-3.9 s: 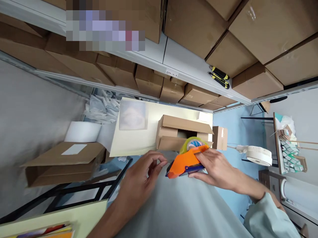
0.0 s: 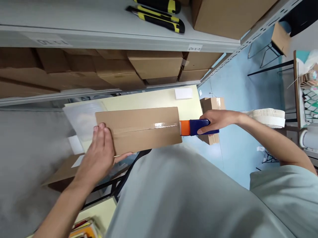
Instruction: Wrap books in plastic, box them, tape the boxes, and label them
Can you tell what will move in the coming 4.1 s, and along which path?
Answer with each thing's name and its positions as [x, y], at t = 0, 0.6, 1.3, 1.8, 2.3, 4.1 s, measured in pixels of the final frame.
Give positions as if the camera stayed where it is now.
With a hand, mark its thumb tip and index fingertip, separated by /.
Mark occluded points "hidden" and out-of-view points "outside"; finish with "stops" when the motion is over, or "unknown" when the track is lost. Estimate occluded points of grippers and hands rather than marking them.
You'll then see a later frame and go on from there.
orange and blue tape dispenser: [197, 127] [206, 119] [199, 115] [198, 108] outside outside
long brown cardboard box: [139, 130] [142, 127] [139, 129] [135, 131] [122, 151] [144, 131]
left hand: [131, 151]/[107, 127] [133, 146]/[113, 121] [137, 151]/[111, 124] [135, 149]/[109, 119] [38, 46]/outside [73, 131]/[102, 124]
right hand: [199, 135]/[209, 132] [208, 125]/[214, 124] [195, 123]/[196, 120] [189, 118]/[199, 113] [10, 2]/outside unknown

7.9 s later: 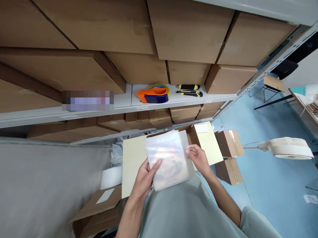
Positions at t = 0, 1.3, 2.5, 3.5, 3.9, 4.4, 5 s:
long brown cardboard box: [190, 135] [190, 135] [190, 135] [170, 147] [172, 144] stops
plastic-wrapped book: [168, 160] [173, 168] [168, 158] [172, 148] [173, 145] stops
left hand: [161, 160]/[160, 156] [160, 171]/[157, 158] [159, 163]/[161, 162] [157, 165]/[160, 165] [157, 160]/[146, 153] [159, 161]/[160, 155] [167, 148]/[155, 144]
right hand: [186, 150]/[188, 150] [186, 161]/[183, 156] [182, 160]/[182, 158] unknown

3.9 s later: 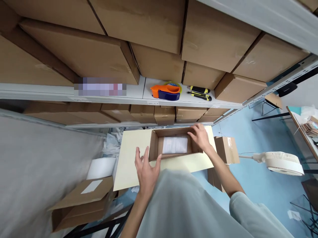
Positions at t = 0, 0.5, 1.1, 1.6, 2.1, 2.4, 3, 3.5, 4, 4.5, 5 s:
orange and blue tape dispenser: [166, 91] [166, 91] [166, 91] [166, 91] [166, 91] [166, 91] [164, 91] [170, 108] [173, 154] [174, 160] [176, 162]
left hand: [160, 156]/[151, 147] [161, 158]/[162, 151] [170, 146]/[157, 140] [163, 143]/[160, 143] [163, 143]/[159, 143] [160, 131]/[158, 129] [164, 105]/[165, 100] [153, 129]/[153, 122] [154, 163]/[156, 157] [152, 175]/[156, 166] [151, 179]/[158, 172]
right hand: [188, 132]/[188, 127] [191, 126]/[193, 125] [194, 129]/[192, 132] [192, 140]/[191, 137] [192, 140]/[190, 137] [182, 124]/[182, 118] [163, 98]/[168, 90] [165, 116]/[171, 112] [168, 164]/[174, 157] [169, 171]/[174, 166] [173, 173]/[175, 167]

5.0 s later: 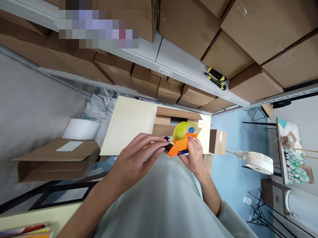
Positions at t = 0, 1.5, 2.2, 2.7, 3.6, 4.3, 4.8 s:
orange and blue tape dispenser: [182, 140] [191, 132] [185, 115] [179, 120] [182, 122] [181, 124] [205, 122]
left hand: [162, 150]/[170, 145] [138, 124]/[138, 128] [148, 115]/[146, 116] [144, 118]/[143, 121] [156, 120]/[152, 116] [176, 130]/[167, 113] [177, 129]/[166, 113]
right hand: [177, 150]/[180, 145] [190, 139]/[198, 137] [182, 119]/[190, 122] [177, 125]/[185, 126] [178, 126]/[186, 128] [177, 129]/[186, 131] [204, 127]/[209, 129]

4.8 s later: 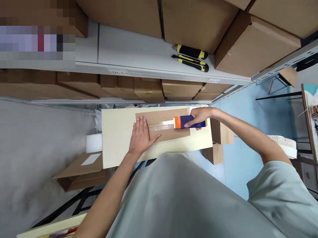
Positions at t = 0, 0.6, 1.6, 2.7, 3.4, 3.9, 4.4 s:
orange and blue tape dispenser: [188, 122] [205, 117] [202, 116] [133, 53] [135, 50] stops
long brown cardboard box: [163, 125] [162, 124] [163, 124] [155, 133] [162, 127] [163, 126] [160, 131]
left hand: [161, 134]/[145, 118] [162, 131]/[145, 117] [162, 131]/[150, 118] [120, 59]/[105, 43] [164, 124]/[154, 113] [144, 120]/[144, 117] [130, 135]/[131, 128]
right hand: [183, 131]/[194, 129] [207, 123]/[208, 122] [199, 122]/[199, 121] [126, 61]/[136, 50] [170, 120]/[178, 110] [185, 115]/[188, 112] [191, 128]/[187, 122]

